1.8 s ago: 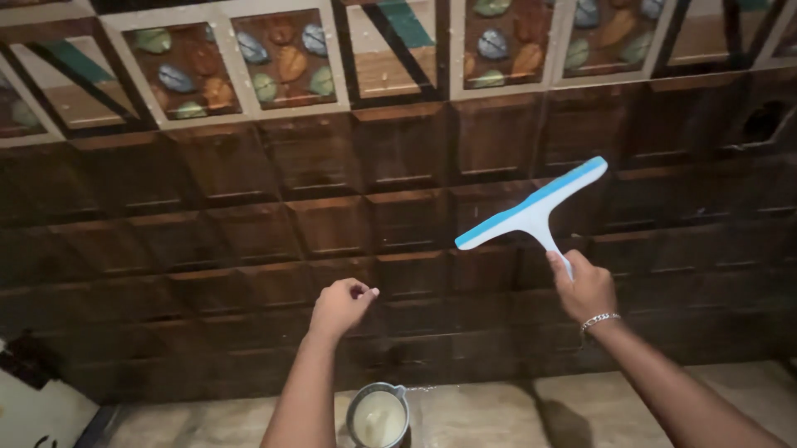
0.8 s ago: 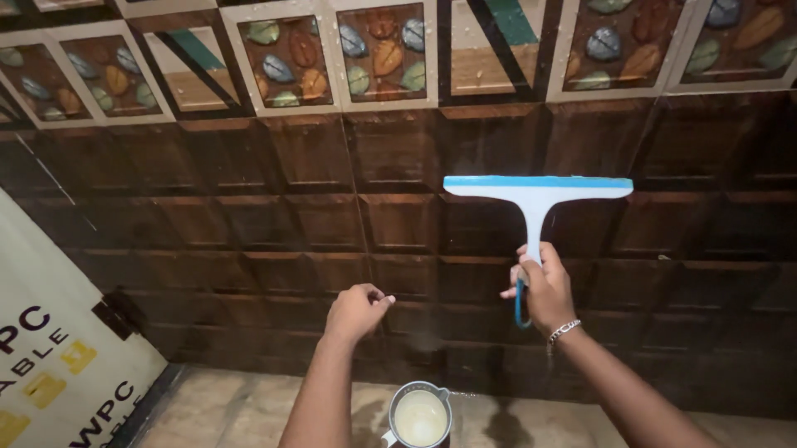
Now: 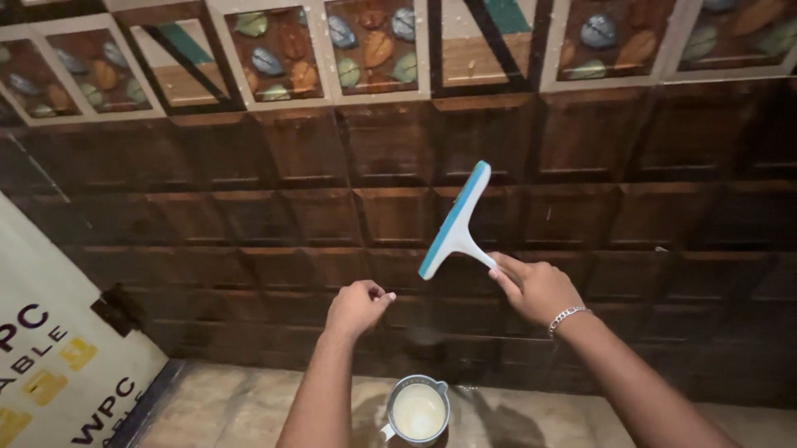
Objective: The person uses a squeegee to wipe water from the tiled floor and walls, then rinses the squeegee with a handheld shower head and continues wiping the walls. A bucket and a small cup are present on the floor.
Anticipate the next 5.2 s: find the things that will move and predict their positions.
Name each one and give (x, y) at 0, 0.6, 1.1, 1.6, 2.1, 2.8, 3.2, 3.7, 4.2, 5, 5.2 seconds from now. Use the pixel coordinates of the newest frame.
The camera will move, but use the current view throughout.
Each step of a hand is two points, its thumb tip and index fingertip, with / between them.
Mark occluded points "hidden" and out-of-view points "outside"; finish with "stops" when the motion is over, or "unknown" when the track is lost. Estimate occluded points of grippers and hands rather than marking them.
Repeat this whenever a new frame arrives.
white and blue squeegee: (461, 235) (572, 258) (608, 272) (578, 226) (562, 208) (535, 227) (598, 184) (607, 97) outside outside outside
left hand: (392, 296)/(381, 298) (444, 307)/(432, 305) (461, 302)/(450, 302) (451, 297)/(441, 297) (437, 297)/(427, 298) (436, 296)/(427, 297) (433, 297)/(423, 300) (422, 233)/(422, 233) outside outside outside
right hand: (495, 273)/(493, 257) (619, 292)/(634, 296) (648, 313)/(671, 328) (606, 275)/(613, 298) (572, 257)/(556, 283) (545, 271)/(542, 305) (595, 241)/(574, 257) (595, 150)/(574, 176) (652, 14)/(635, 46) outside outside

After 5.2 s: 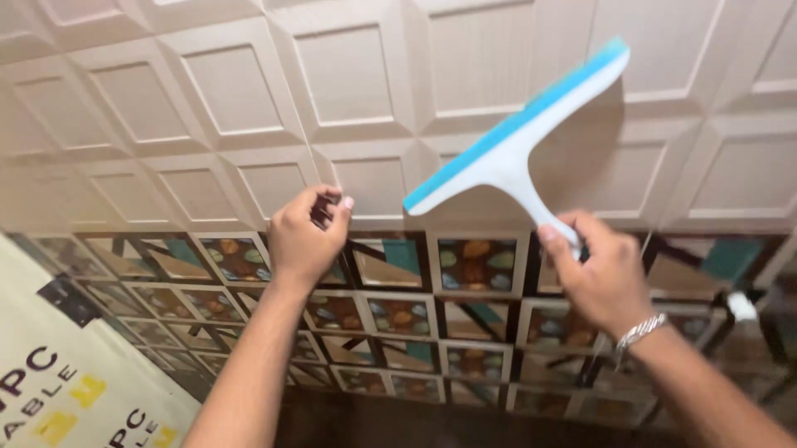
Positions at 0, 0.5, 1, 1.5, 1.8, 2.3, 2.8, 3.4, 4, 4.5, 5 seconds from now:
white and blue squeegee: (509, 164) (513, 153) (560, 160) (545, 274) (543, 308) (473, 190) (498, 248) (738, 279) (707, 259) (628, 209) (604, 236)
left hand: (346, 202)/(337, 196) (314, 200)/(296, 188) (324, 216)/(257, 152) (340, 224)/(273, 148) (344, 225)/(285, 149) (334, 225)/(285, 158) (341, 227)/(290, 153) (421, 220)/(382, 151) (401, 242)/(331, 157) (421, 241)/(350, 162) (423, 244)/(364, 160)
right hand: (546, 230)/(551, 230) (561, 184)/(570, 214) (578, 218)/(587, 242) (561, 322)/(565, 333) (566, 357)/(575, 370) (487, 245)/(497, 256) (541, 286)/(574, 295) (787, 333)/outside (703, 316)/(682, 341) (633, 270)/(623, 296) (601, 285)/(594, 314)

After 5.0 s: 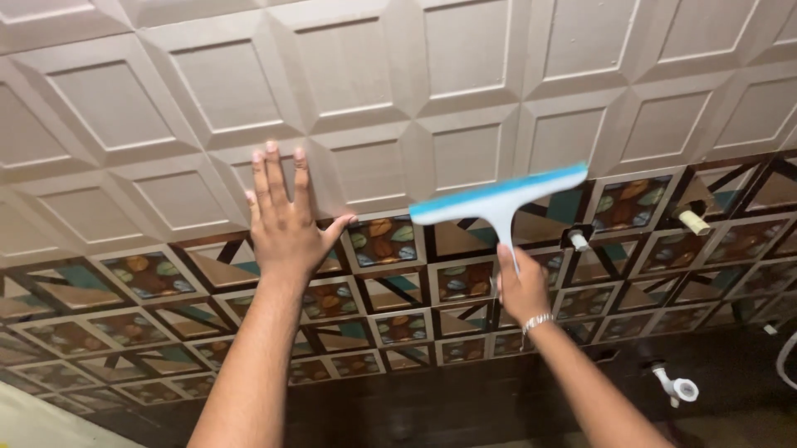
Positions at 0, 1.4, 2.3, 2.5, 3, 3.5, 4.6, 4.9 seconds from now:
white and blue squeegee: (499, 208) (477, 268) (449, 265) (450, 279) (446, 168) (306, 223) (114, 291) (87, 322)
left hand: (357, 223)/(300, 150) (359, 228)/(313, 162) (354, 230)/(306, 163) (355, 230)/(307, 163) (289, 253)/(256, 204) (166, 327)/(118, 291) outside outside
right hand: (500, 246)/(498, 271) (481, 300)/(486, 319) (456, 297)/(456, 304) (456, 311)/(460, 329) (444, 208)/(440, 239) (308, 259)/(320, 279) (112, 326)/(134, 330) (98, 351)/(130, 358)

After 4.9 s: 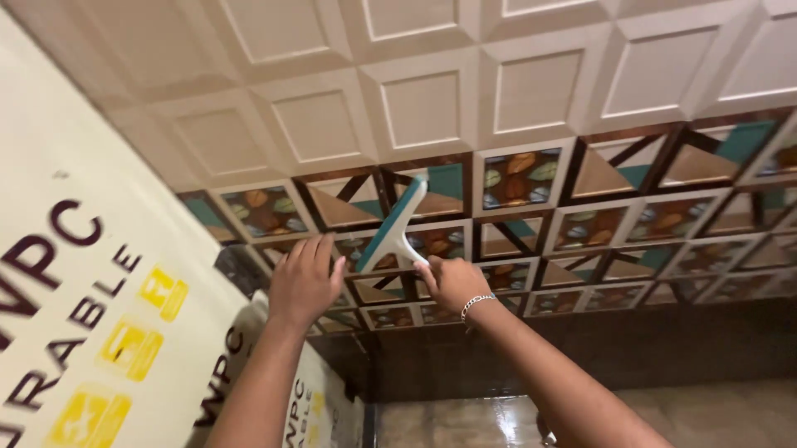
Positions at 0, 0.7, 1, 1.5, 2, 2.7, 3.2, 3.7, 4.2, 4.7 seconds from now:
white and blue squeegee: (395, 236) (573, 251) (638, 241) (729, 226) outside outside outside outside outside outside
left hand: (341, 260)/(328, 234) (497, 251)/(489, 242) (552, 241)/(551, 222) (641, 205)/(635, 195) (584, 195)/(569, 193) (626, 208)/(639, 152) (662, 198)/(666, 149) outside outside outside
right hand: (416, 265)/(432, 275) (604, 273)/(630, 288) (676, 262)/(703, 277) (777, 250)/outside outside outside outside outside outside outside

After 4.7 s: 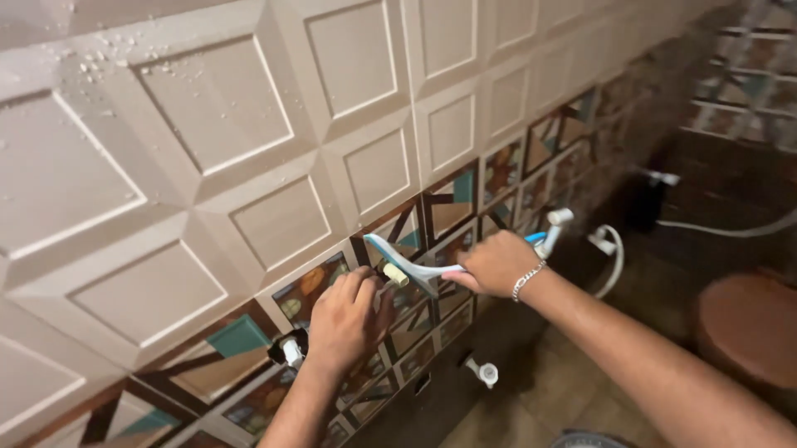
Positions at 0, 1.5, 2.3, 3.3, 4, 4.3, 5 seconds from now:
white and blue squeegee: (411, 270) (369, 237) (410, 337) (443, 335) (420, 339) (459, 285) (520, 237)
left hand: (389, 292)/(376, 281) (263, 381)/(207, 344) (287, 381)/(215, 348) (276, 382)/(199, 351) (301, 367)/(213, 369) (369, 346)/(320, 342) (541, 296)/(523, 304)
right hand: (447, 278)/(478, 270) (398, 259)/(412, 268) (440, 343)/(462, 337) (470, 343)/(489, 338) (451, 337)/(465, 328) (491, 282)/(503, 277) (553, 254)/(552, 259)

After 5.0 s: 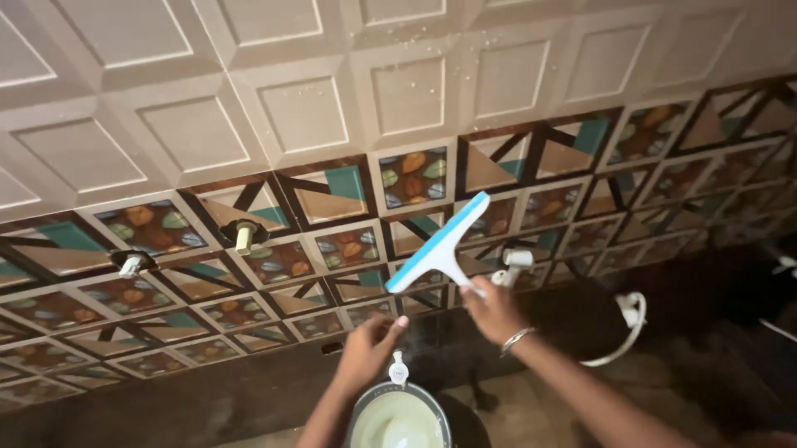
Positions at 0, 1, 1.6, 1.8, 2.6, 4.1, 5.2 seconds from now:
white and blue squeegee: (442, 254) (369, 370) outside outside outside outside outside
white handheld shower sprayer with hose: (514, 265) (495, 270) (454, 351) (477, 350) (467, 331) outside outside
left hand: (403, 320)/(396, 319) (383, 387)/(373, 387) outside outside outside outside outside
right hand: (463, 288)/(467, 293) (487, 280)/(485, 261) (436, 357)/(431, 357) (448, 360)/(450, 355) (436, 357)/(423, 344) outside outside

